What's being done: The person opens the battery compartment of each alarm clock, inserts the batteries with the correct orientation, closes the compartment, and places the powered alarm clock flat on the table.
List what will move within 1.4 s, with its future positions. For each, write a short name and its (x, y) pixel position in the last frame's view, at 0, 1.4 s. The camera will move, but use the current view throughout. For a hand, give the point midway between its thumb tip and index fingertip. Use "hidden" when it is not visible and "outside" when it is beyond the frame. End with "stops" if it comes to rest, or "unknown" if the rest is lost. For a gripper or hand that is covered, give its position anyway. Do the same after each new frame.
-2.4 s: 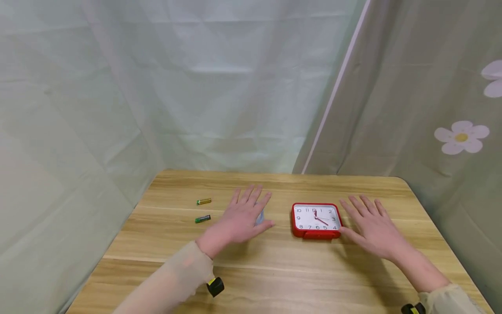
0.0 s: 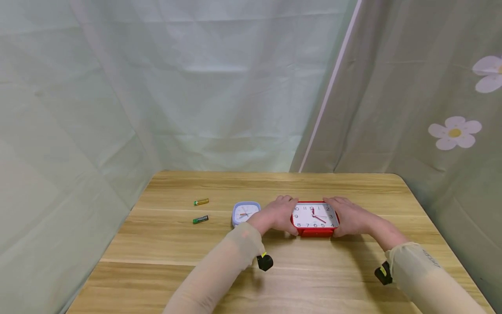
left hand: (291, 216) (306, 216)

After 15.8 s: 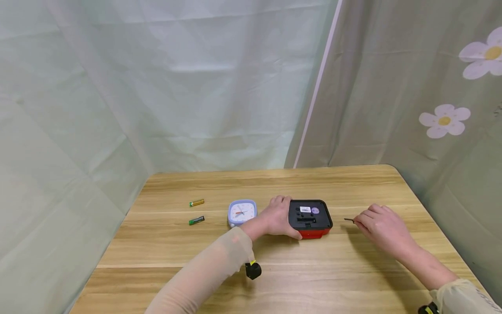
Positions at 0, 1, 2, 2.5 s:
right hand: (349, 222) (347, 227) (345, 230) (347, 207)

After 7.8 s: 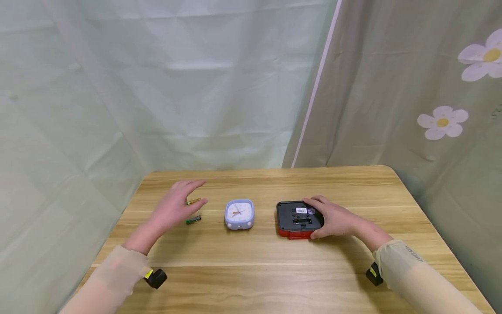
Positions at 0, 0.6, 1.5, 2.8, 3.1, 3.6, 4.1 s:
green and black battery: (193, 220) (193, 220) (193, 220) (193, 220) (191, 216) (197, 205) (221, 200)
left hand: (197, 191) (179, 213) (180, 223) (182, 222) (180, 219) (186, 209) (209, 204)

